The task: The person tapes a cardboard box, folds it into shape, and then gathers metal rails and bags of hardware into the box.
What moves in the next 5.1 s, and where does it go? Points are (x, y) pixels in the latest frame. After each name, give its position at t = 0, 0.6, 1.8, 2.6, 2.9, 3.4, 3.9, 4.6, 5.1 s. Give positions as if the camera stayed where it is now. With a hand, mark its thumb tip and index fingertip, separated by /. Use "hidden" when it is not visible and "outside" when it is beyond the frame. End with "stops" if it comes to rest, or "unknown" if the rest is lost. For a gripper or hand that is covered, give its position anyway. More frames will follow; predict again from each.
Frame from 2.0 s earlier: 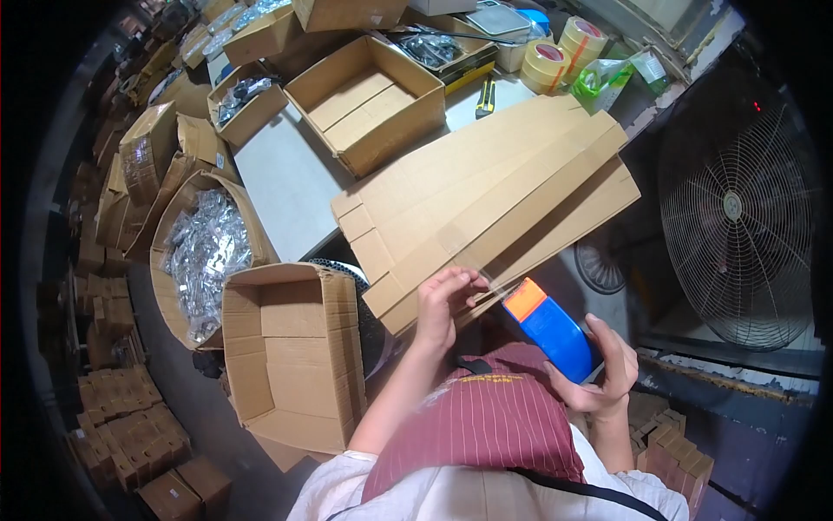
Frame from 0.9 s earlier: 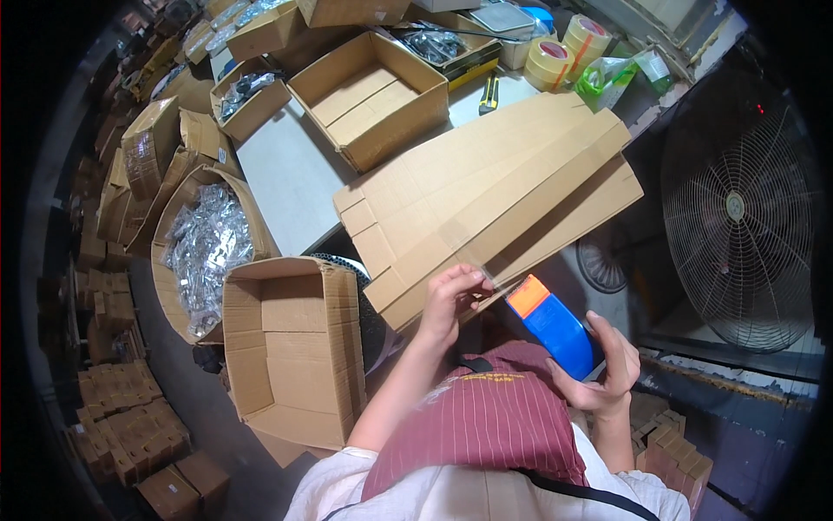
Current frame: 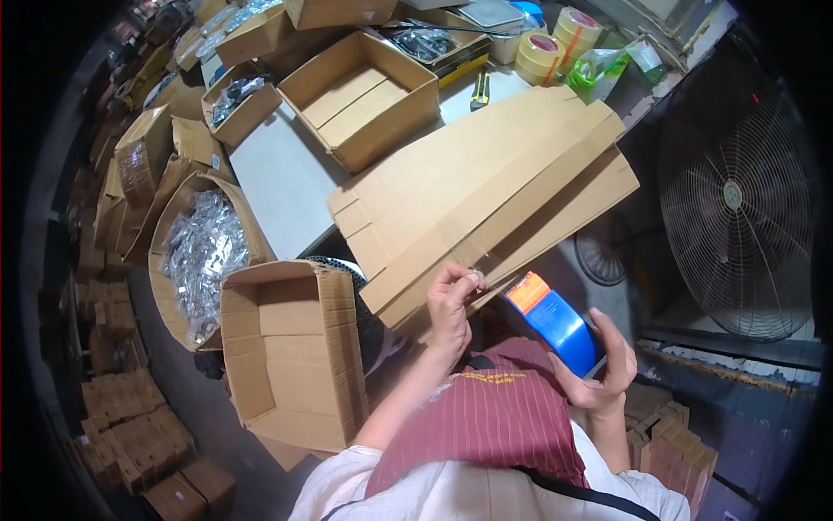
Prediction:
blue and orange tape dispenser: (554, 324) (559, 324) (566, 311) stops
left hand: (472, 275)/(471, 279) (447, 260)/(459, 255) (464, 261)/(473, 257) (462, 255)/(463, 262) (457, 255)/(455, 265) (468, 263)/(479, 260) (470, 264)/(478, 258) (469, 257)/(476, 265) (462, 260)/(464, 271)
right hand: (558, 356)/(595, 310) (556, 350)/(611, 304) (577, 345)/(612, 290) stops

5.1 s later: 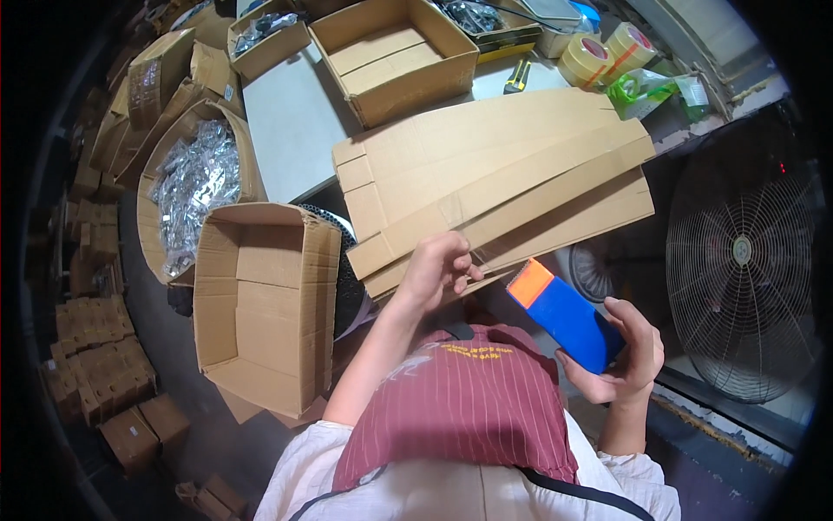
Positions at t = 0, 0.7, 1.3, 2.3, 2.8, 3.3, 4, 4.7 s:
blue and orange tape dispenser: (568, 317) (572, 310) (570, 314) (573, 312) (560, 327) (538, 336) (535, 332) (543, 334)
left hand: (462, 240)/(460, 253) (472, 251)/(480, 246) (471, 244)/(478, 243) (472, 254)/(488, 250) (453, 265)/(438, 215) (459, 269)/(428, 217) (459, 271)/(429, 225) (452, 289)/(443, 245)
right hand: (569, 353)/(614, 304) (576, 352)/(622, 293) (573, 354)/(618, 299) (575, 355)/(617, 298) (557, 359)/(588, 307) (537, 369)/(549, 330) (534, 364)/(546, 327) (543, 368)/(559, 326)

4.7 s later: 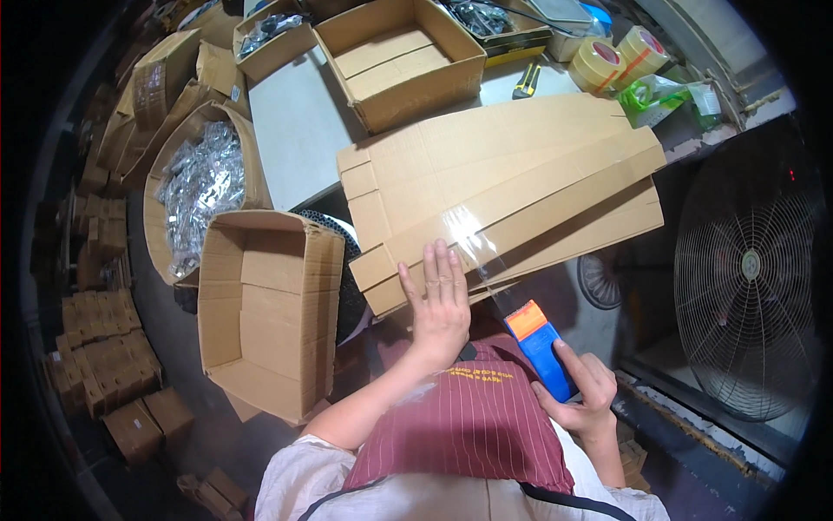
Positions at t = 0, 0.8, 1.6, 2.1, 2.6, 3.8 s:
blue and orange tape dispenser: (544, 350) (555, 347) (570, 339) (576, 328) (570, 332) (524, 334)
left hand: (455, 299)/(447, 255) (457, 286)/(441, 240) (435, 246)/(427, 217) (367, 294)/(351, 290) (371, 278)/(340, 255) (465, 282)/(435, 232)
right hand: (542, 383)/(560, 343) (552, 381)/(587, 329) (565, 380)/(594, 327) (578, 361)/(610, 304) (574, 359)/(586, 313) (525, 362)/(534, 326)

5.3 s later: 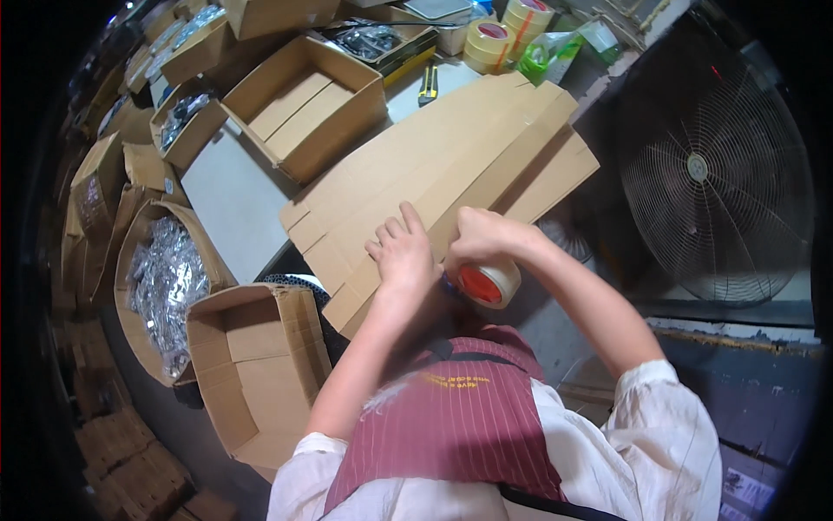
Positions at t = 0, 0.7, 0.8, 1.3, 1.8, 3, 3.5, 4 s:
blue and orange tape dispenser: (482, 277) (592, 145) (575, 116) (456, 97) (463, 93) stops
long narrow cardboard box: (458, 208) (467, 198) (468, 199) (457, 199) (447, 202) (414, 249) (407, 237) (411, 239)
left hand: (436, 267)/(399, 206) (429, 277)/(408, 213) (429, 284)/(408, 215) (419, 281)/(395, 209) (426, 272)/(387, 203) (379, 313)/(359, 330) (358, 293)/(333, 302) (375, 291)/(357, 304)
right hand: (456, 276)/(465, 265) (584, 127)/(575, 127) (573, 97)/(561, 94) (481, 117)/(471, 112) (501, 186)/(429, 167) (345, 298)/(295, 287) (332, 287)/(320, 293) (332, 281)/(319, 283)

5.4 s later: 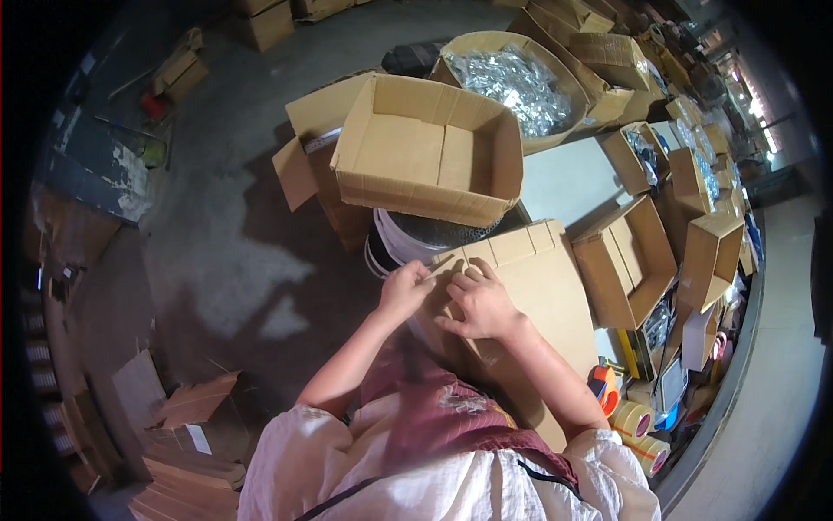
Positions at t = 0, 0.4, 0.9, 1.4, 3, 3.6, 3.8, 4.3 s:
blue and orange tape dispenser: (604, 388) (604, 388) (604, 388) (604, 388) (535, 353) (529, 352) (528, 354) (528, 359)
long narrow cardboard box: (501, 358) (512, 371) (516, 373) (499, 389) (502, 351) stops
left hand: (433, 281)/(426, 281) (444, 269)/(435, 267) (452, 264)/(445, 266) (441, 254)/(437, 244) (447, 239)/(443, 268) (446, 256)/(444, 270) (451, 270)/(432, 277) (440, 263)/(446, 265)
right hand: (443, 321)/(455, 295) (458, 328)/(474, 276) (495, 392)/(523, 335) (571, 373)/(606, 368) (542, 379)/(546, 383) (535, 373)/(536, 378) (534, 375)/(537, 380) (534, 381)/(535, 389)

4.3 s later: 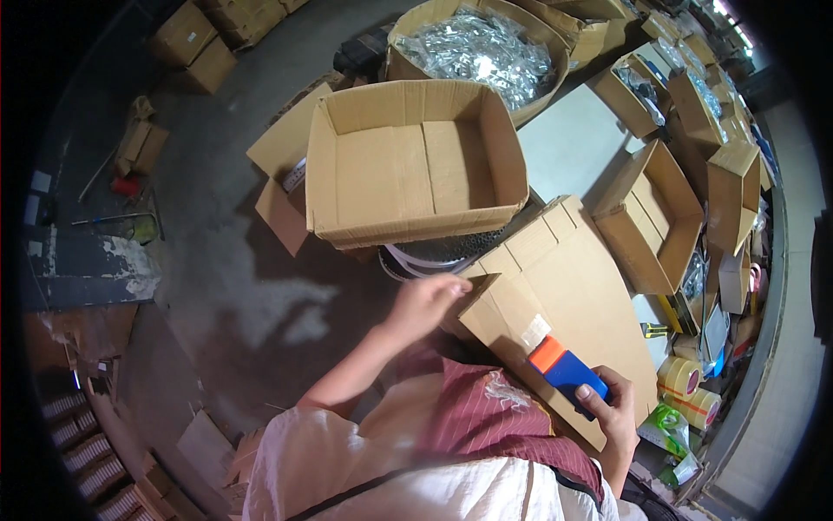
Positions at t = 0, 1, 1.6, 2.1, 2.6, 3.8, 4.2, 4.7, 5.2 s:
blue and orange tape dispenser: (569, 373) (641, 445) (620, 440) (616, 443) (608, 426) (597, 430) stops
long narrow cardboard box: (540, 362) (544, 369) (542, 371) (546, 371) (557, 375) (574, 413) (593, 431) (610, 440) (602, 427)
left hand: (457, 287)/(464, 284) (434, 290)/(495, 253) (426, 288)/(490, 246) (449, 310)/(512, 264) (547, 407)/(595, 414) (609, 419)/(614, 415) (611, 442)/(616, 427) (620, 427)/(622, 425) (614, 425)/(619, 421)
right hand: (577, 390)/(580, 391) (649, 457)/(652, 457) (626, 451)/(630, 448) (622, 454)/(630, 453) (612, 431)/(629, 423) (591, 434)/(597, 438) (595, 443)/(600, 436) (593, 451)/(606, 446) (589, 438)/(594, 425)

